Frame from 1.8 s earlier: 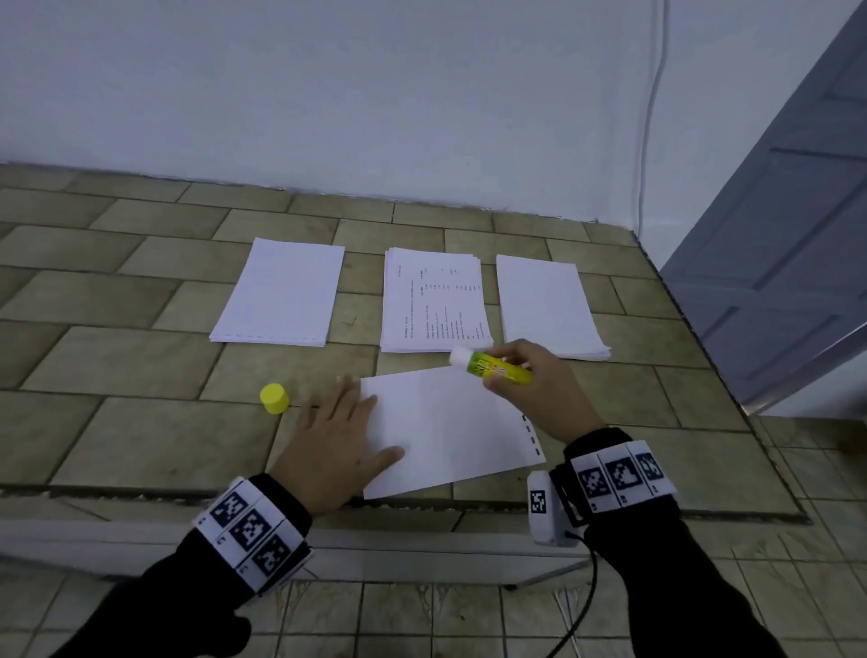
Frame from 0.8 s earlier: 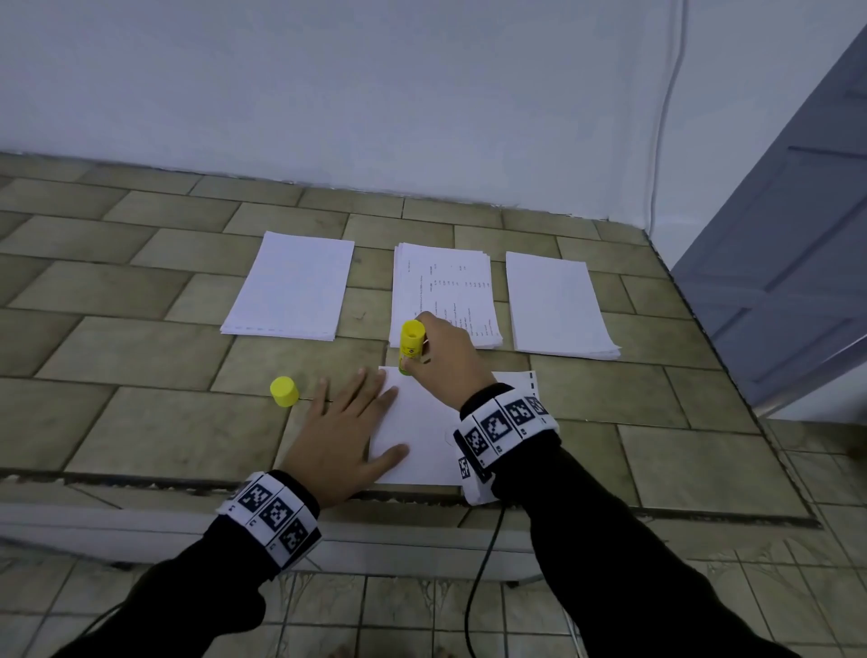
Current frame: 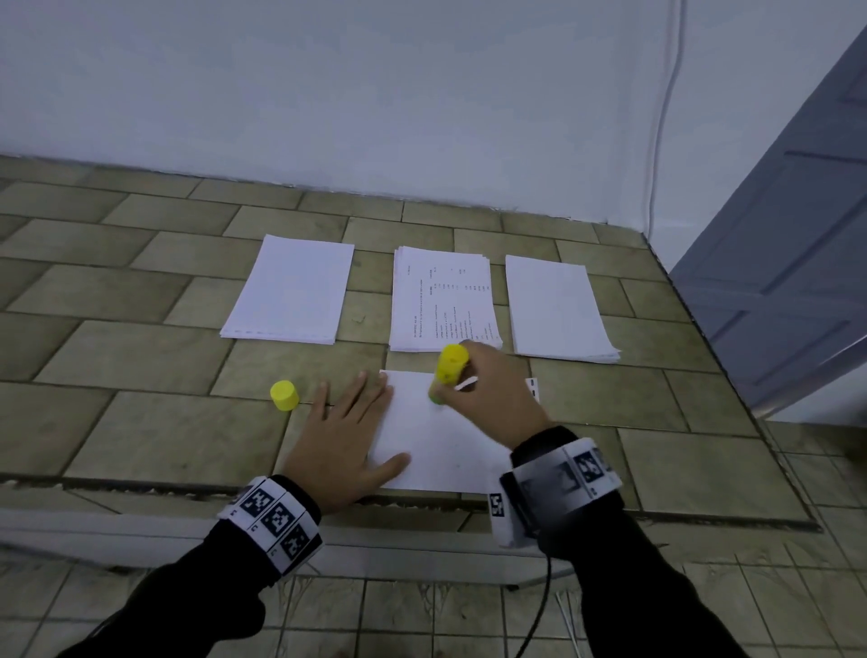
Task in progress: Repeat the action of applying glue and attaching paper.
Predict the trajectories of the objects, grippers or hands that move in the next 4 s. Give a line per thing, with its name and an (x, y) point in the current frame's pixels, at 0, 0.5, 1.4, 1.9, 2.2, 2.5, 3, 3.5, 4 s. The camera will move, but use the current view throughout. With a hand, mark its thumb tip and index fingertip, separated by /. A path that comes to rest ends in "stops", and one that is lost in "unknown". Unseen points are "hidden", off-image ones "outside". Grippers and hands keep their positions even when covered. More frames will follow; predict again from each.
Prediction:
yellow glue stick: (448, 370) (435, 388) (392, 443) (511, 446) (560, 452) (453, 434) (399, 412) (427, 375) (466, 427)
left hand: (407, 452)/(389, 388) (410, 454)/(389, 385) (389, 430)/(387, 400) (382, 428)/(386, 395) (382, 428)/(386, 395) (385, 426)/(389, 391) (381, 417)/(386, 402) (393, 429)/(388, 386) (413, 453)/(386, 386)
right hand: (439, 388)/(451, 382) (425, 400)/(439, 399) (379, 461)/(378, 429) (497, 460)/(498, 448) (547, 466)/(539, 445) (443, 449)/(439, 422) (397, 430)/(396, 410) (424, 390)/(430, 374) (453, 446)/(449, 422)

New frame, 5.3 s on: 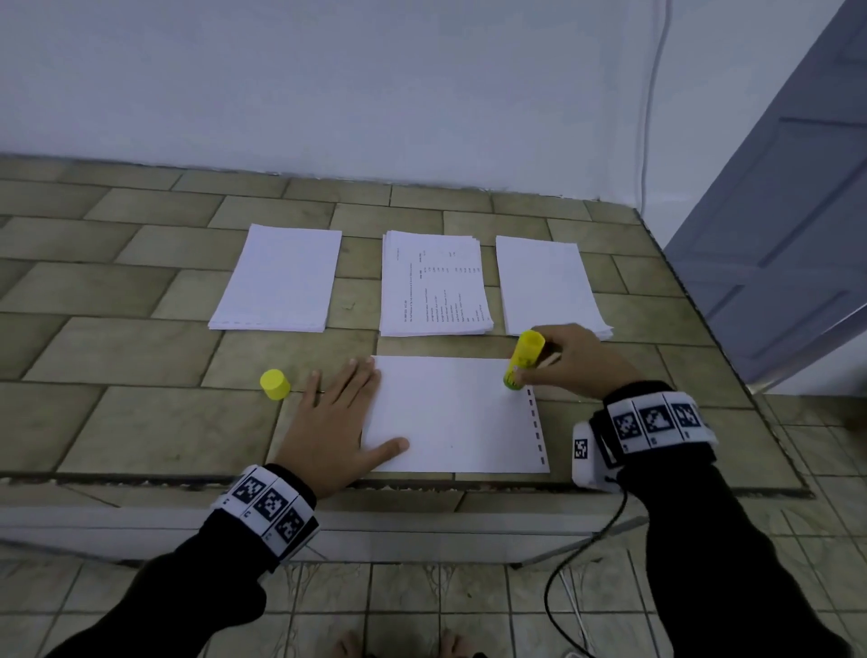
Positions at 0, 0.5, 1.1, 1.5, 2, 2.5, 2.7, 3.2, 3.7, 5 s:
yellow glue stick: (523, 360) (547, 367) (606, 341) stops
blank punched paper sheet: (547, 285) (547, 285) (547, 285) (547, 285) (547, 285) (504, 263) (465, 297) (443, 375) (448, 400) (447, 410)
left hand: (405, 437)/(377, 369) (405, 437)/(377, 369) (402, 434)/(376, 370) (397, 424)/(375, 375) (388, 416)/(374, 363) (384, 407)/(373, 357) (353, 370)/(361, 346) (367, 383)/(380, 361) (382, 396)/(392, 361) (375, 417)/(383, 380)
right hand: (515, 377)/(515, 365) (549, 374)/(548, 351) (592, 350)/(617, 338) (535, 382)/(558, 396) (516, 328)/(545, 313) (517, 298)/(531, 279) (502, 345)/(506, 314) (506, 418)/(498, 368) (527, 417)/(519, 399) (521, 429)/(514, 402)

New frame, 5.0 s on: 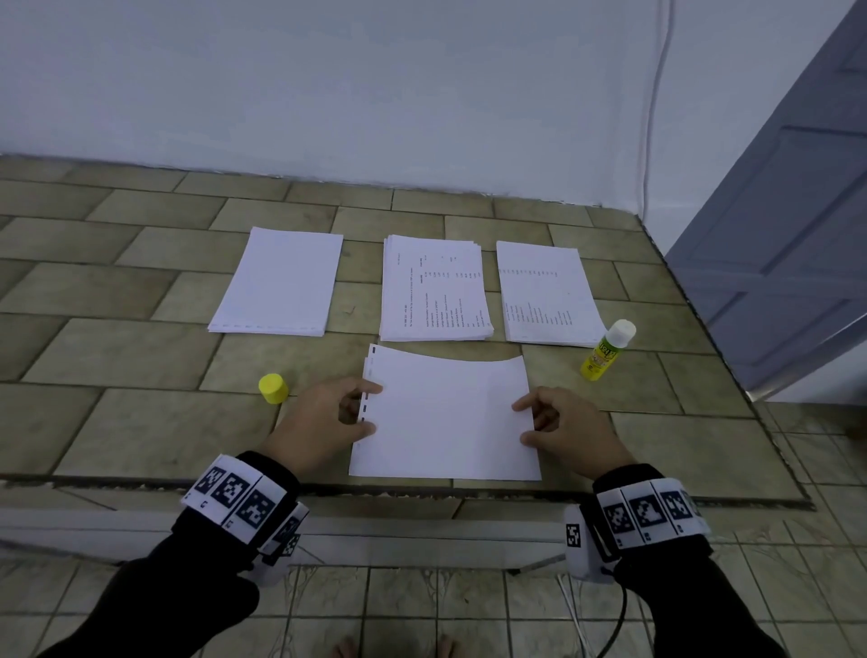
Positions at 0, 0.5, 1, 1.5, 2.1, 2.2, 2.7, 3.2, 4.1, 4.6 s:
left hand: (374, 422)/(382, 385) (373, 427)/(379, 390) (385, 401)/(379, 370) (386, 402)/(379, 382) (383, 407)/(378, 378) (382, 406)/(378, 378) (383, 408)/(378, 378) (382, 407)/(376, 377) (384, 407)/(376, 378) (387, 402)/(375, 385)
right hand: (520, 436)/(513, 408) (519, 435)/(512, 407) (523, 425)/(510, 400) (377, 414)/(399, 374) (451, 398)/(469, 358) (481, 398)/(499, 359) (405, 412)/(421, 397) (475, 397)/(500, 374) (514, 375)/(516, 354) (521, 352)/(517, 358)

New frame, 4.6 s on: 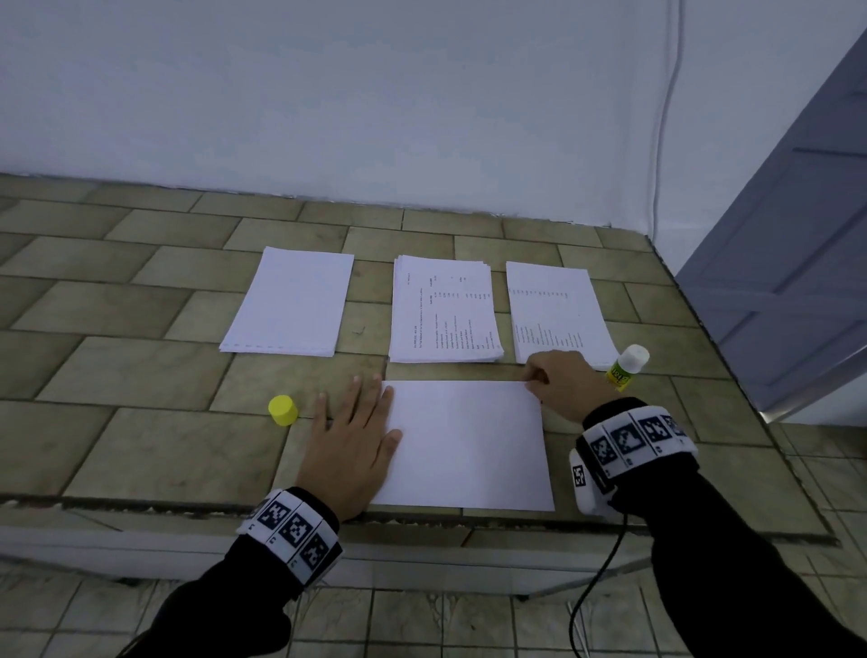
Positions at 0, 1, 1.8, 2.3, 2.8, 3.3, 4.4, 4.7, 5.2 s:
yellow glue stick: (622, 372) (622, 372) (622, 372) (612, 376) (611, 375) (593, 377) (442, 373) (400, 368) (435, 373)
blank punched paper sheet: (461, 444) (442, 310) stops
blank punched paper sheet: (290, 301) (290, 301) (290, 301) (294, 296) (289, 230) (461, 411) (444, 471) stops
left hand: (396, 425)/(383, 406) (402, 428)/(376, 377) (308, 307)/(287, 288) (319, 335)/(299, 307) (287, 243)/(266, 247) (421, 461)/(436, 420) (405, 459)/(382, 413) (404, 458)/(376, 406) (403, 459)/(378, 399)
right hand: (532, 375)/(527, 381) (490, 346)/(489, 338) (580, 332)/(638, 315) (594, 380)/(612, 365) (595, 384)/(611, 367) (579, 388)/(588, 365) (436, 387)/(445, 366) (395, 379)/(403, 356) (435, 383)/(440, 367)

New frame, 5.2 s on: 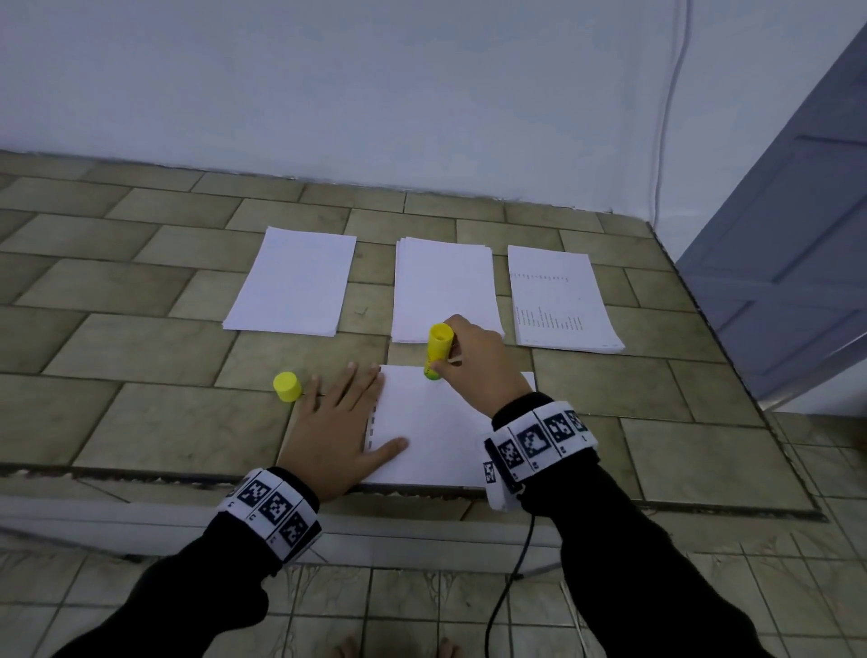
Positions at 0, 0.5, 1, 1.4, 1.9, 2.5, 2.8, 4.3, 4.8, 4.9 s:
yellow glue stick: (438, 351) (540, 357) (396, 384) (424, 392) (547, 397) (397, 439) (487, 440) (400, 363) (456, 424) (456, 439)
left hand: (406, 435)/(380, 378) (404, 436)/(381, 375) (412, 444)/(385, 372) (412, 447)/(381, 373) (403, 434)/(381, 373) (375, 416)/(374, 392) (375, 418)/(374, 388) (374, 420)/(372, 394) (408, 437)/(382, 372) (412, 442)/(381, 373)
right hand: (437, 362)/(442, 346) (532, 364)/(540, 351) (383, 398)/(394, 395) (412, 403)/(426, 398) (535, 404)/(542, 401) (385, 454)/(398, 442) (473, 448)/(477, 443) (397, 374)/(404, 355) (447, 440)/(451, 420) (446, 453)/(447, 431)

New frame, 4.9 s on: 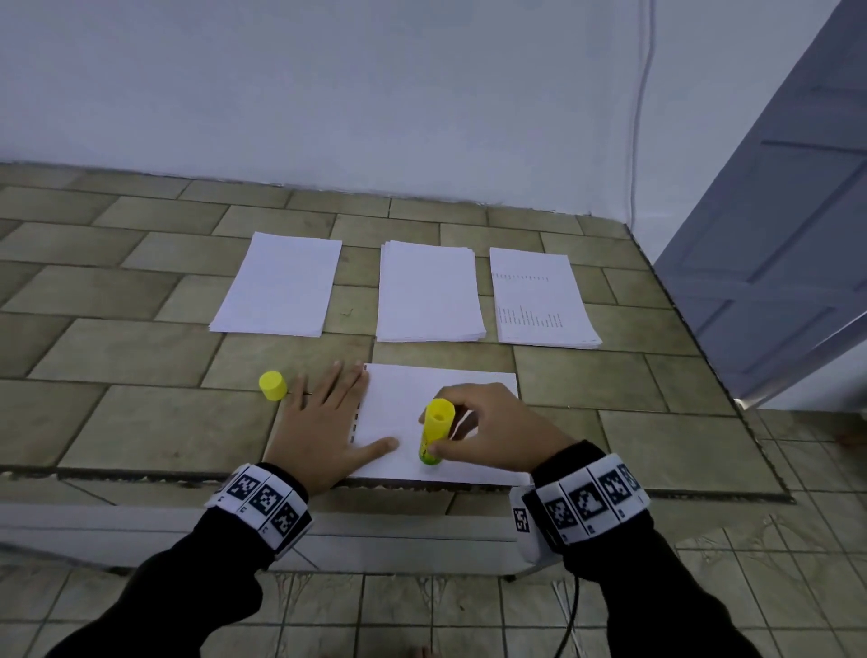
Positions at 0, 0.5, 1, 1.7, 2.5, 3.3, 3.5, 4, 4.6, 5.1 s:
yellow glue stick: (436, 430) (438, 373) (478, 396) (502, 364) (539, 371) (593, 348) stops
printed paper sheet: (539, 297) (539, 297) (539, 297) (539, 297) (539, 297) (539, 297) (539, 297) (539, 297) (480, 281) (431, 379)
left hand: (395, 436)/(366, 371) (393, 438)/(364, 369) (392, 433)/(362, 367) (392, 435)/(362, 369) (393, 433)/(361, 368) (387, 424)/(362, 367) (380, 420)/(361, 362) (384, 424)/(364, 367) (360, 387)/(349, 356) (359, 383)/(369, 359)
right hand: (427, 444)/(429, 423) (434, 388)/(439, 375) (471, 409)/(467, 389) (496, 376)/(502, 369) (542, 385)/(544, 368) (563, 383)/(582, 400) (516, 361)/(519, 368) (502, 333)/(529, 321) (490, 310)/(501, 291) (489, 413)/(480, 382)

